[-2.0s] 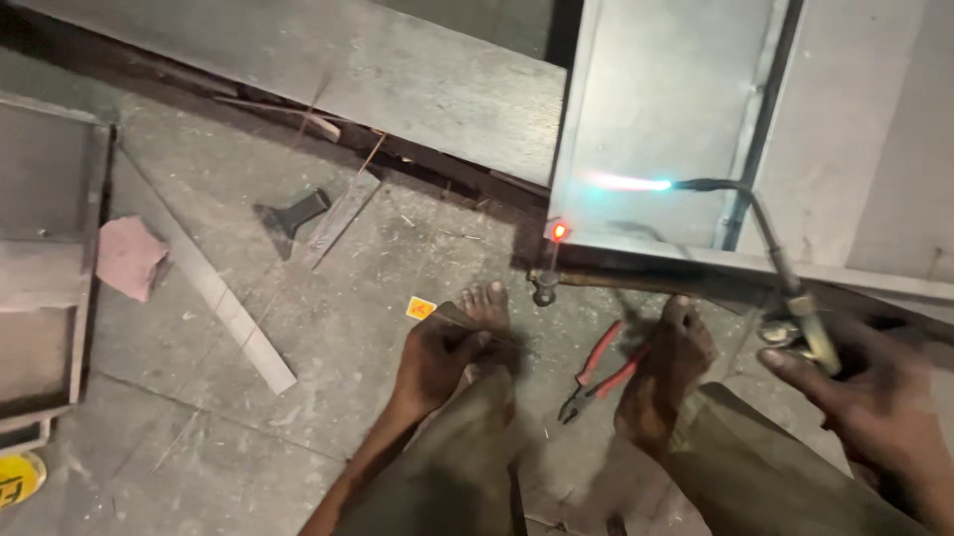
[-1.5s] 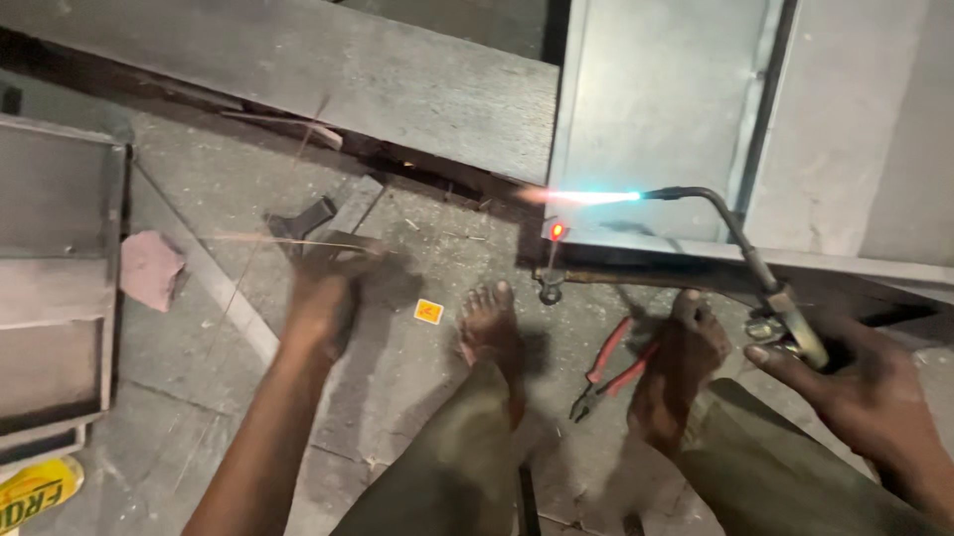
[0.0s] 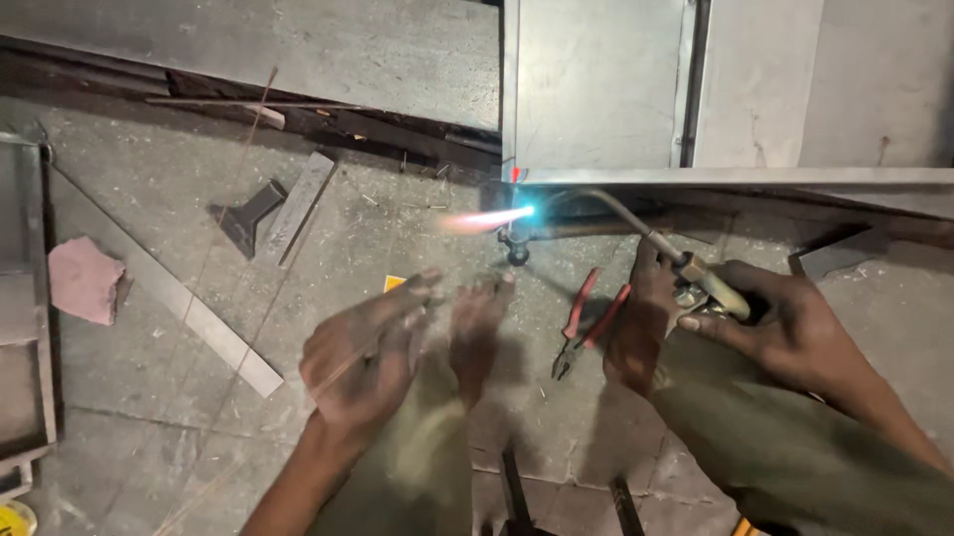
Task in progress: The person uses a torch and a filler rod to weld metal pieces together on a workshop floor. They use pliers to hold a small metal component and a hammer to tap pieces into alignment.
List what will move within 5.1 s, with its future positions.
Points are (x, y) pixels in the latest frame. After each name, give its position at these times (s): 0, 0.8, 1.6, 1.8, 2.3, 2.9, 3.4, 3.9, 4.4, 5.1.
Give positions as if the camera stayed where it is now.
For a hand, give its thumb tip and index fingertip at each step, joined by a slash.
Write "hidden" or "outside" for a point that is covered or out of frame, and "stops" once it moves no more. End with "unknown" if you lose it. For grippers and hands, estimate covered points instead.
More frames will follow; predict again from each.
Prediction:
gas welding torch: (674, 258) (659, 268) (654, 266) (659, 256) (645, 230) (643, 231) (639, 231) (636, 234) stops
thin filler rod: (346, 368) (379, 371) (380, 368) (382, 364) (390, 359) (394, 366) (393, 366) (390, 368) stops
left hand: (414, 302)/(422, 289) (419, 309)/(433, 295) (417, 310)/(432, 294) (423, 310)/(434, 295) (426, 306)/(437, 293) (412, 326)/(432, 305) (417, 321)/(429, 305) stops
right hand: (689, 324)/(692, 285) (677, 330)/(674, 299) (671, 331)/(667, 298) (676, 317)/(668, 277) (654, 280)/(656, 257) (651, 280)/(654, 260) (647, 276)/(650, 259) (645, 281)/(650, 265) stops

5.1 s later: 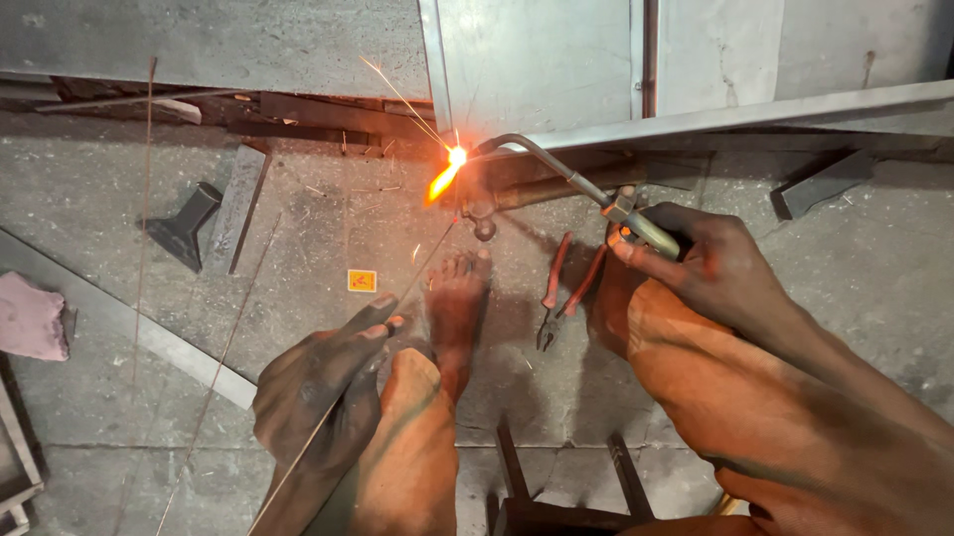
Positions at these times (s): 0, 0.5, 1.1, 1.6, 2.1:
gas welding torch: (608, 204) (612, 196) (763, 151) (838, 233) (743, 332)
thin filler rod: (334, 404) (222, 388) (316, 77) outside (412, 83)
large rimmed sheet-metal panel: (678, 60) (678, 60) (720, 33) outside outside
left hand: (357, 334)/(371, 318) (235, 375)/(230, 333) outside outside (482, 96)/(481, 94)
right hand: (623, 257)/(628, 236) (624, 248)/(623, 223) (739, 232)/(757, 198) (816, 298)/(836, 263) (757, 379)/(779, 340)

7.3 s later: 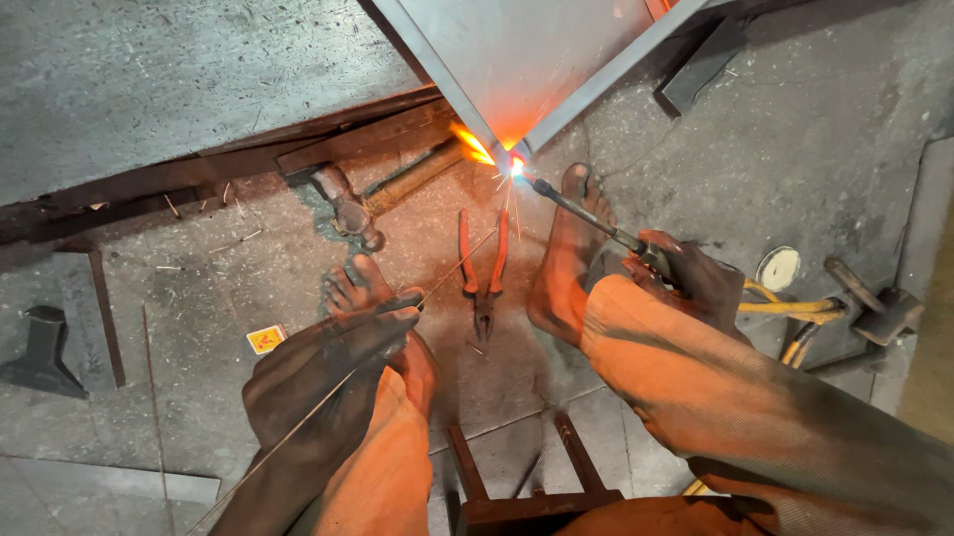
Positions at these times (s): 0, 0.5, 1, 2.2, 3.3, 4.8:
gas welding torch: hidden hidden (634, 238) (636, 239) (640, 234) (650, 226)
thin filler rod: (346, 377) (345, 373) (351, 374) (360, 364) (363, 362) (377, 351)
left hand: (397, 332)/(399, 316) (395, 330)/(397, 309) (396, 333)/(401, 310) (406, 322)/(406, 301) (413, 320)/(410, 302) (421, 312)/(418, 298)

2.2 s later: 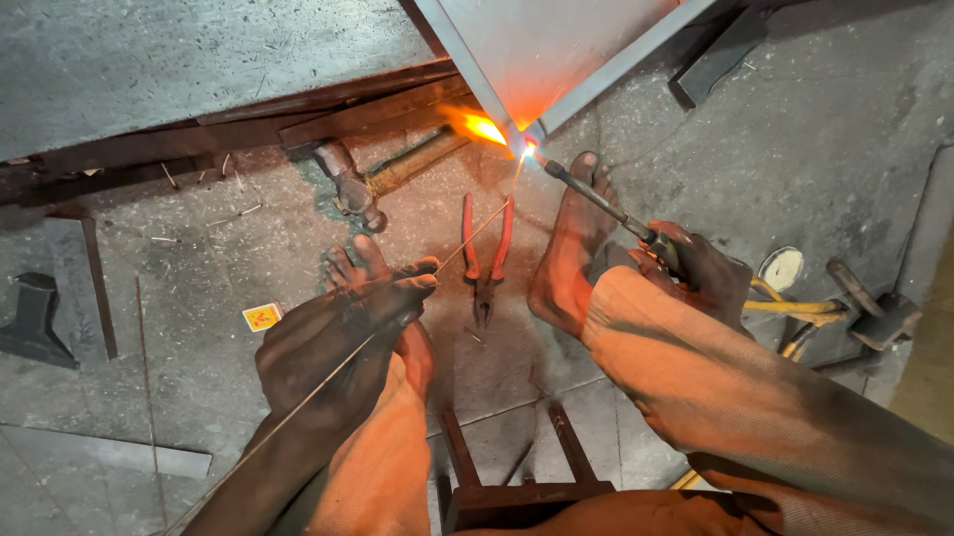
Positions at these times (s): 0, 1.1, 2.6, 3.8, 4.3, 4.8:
gas welding torch: (641, 232) (645, 228) (656, 220) (655, 211) stops
thin filler rod: (362, 345) (365, 343) (379, 333) (374, 325) (382, 319) (380, 317)
left hand: (410, 304)/(412, 283) (417, 302)/(417, 284) (426, 295)/(425, 279) (421, 287)/(422, 260) stops
right hand: (635, 253)/(656, 225) (639, 251)/(660, 223) (643, 240)/(662, 217) stops

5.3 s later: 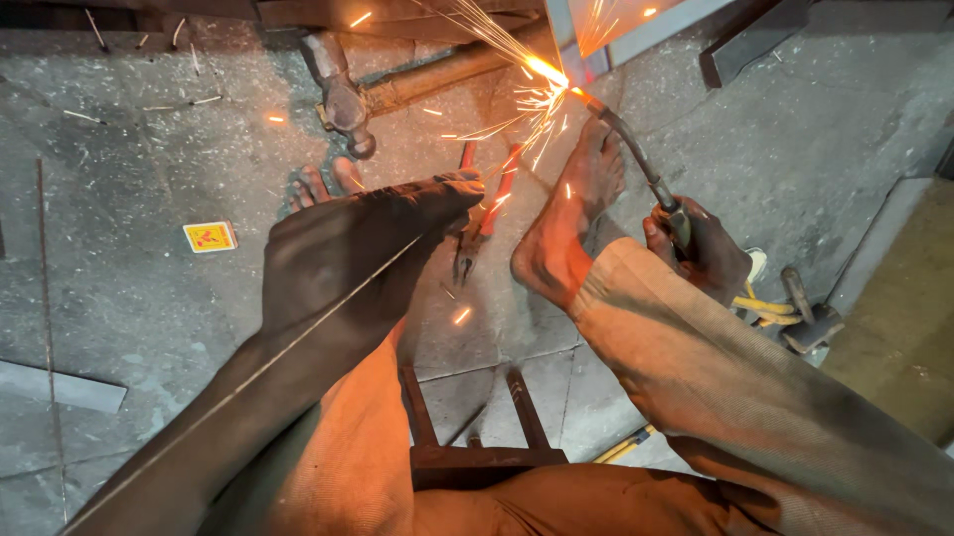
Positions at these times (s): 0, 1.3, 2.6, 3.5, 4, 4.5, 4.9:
thin filler rod: (396, 256) (392, 251) (400, 254) (400, 249) (401, 250) (307, 246) (177, 81)
left hand: (451, 224)/(464, 192) (450, 223)/(455, 192) (456, 217)/(468, 189) (457, 215)/(466, 184) (457, 217)/(466, 187) (397, 196)/(394, 176) (268, 100)/(281, 74)

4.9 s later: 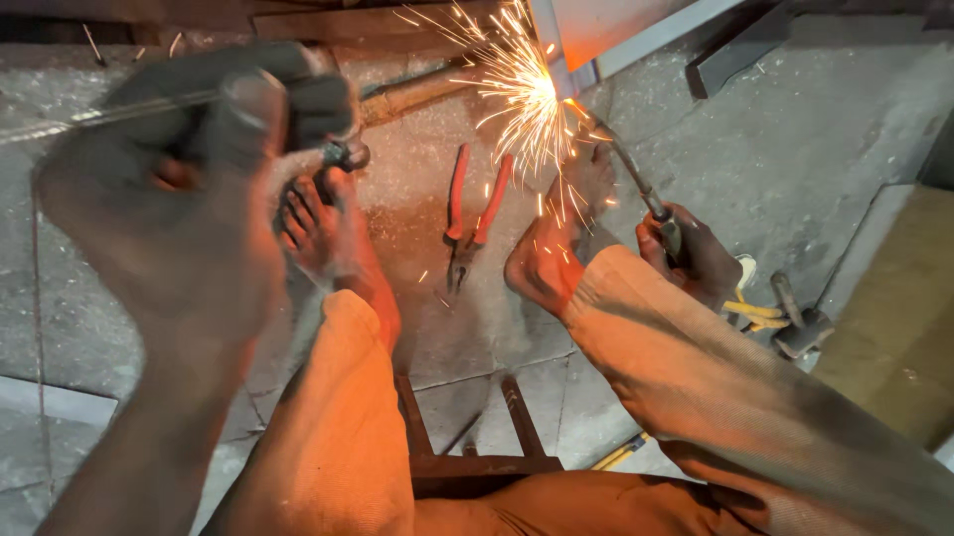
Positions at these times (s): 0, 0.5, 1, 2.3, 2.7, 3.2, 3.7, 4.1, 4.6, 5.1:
gas welding torch: (656, 205) (657, 228) (859, 129) (667, 146) stops
thin filler rod: (186, 100) outside outside outside outside outside outside outside outside outside
large rimmed sheet-metal panel: (608, 21) (608, 21) outside hidden hidden hidden hidden hidden hidden hidden
left hand: (271, 115)/(282, 91) (301, 160)/(264, 164) outside outside outside outside outside outside outside outside
right hand: (657, 224)/(672, 212) (666, 234)/(684, 224) (815, 165)/(806, 173) (660, 200)/(665, 195) (657, 195)/(661, 188) (656, 192)/(657, 183) stops

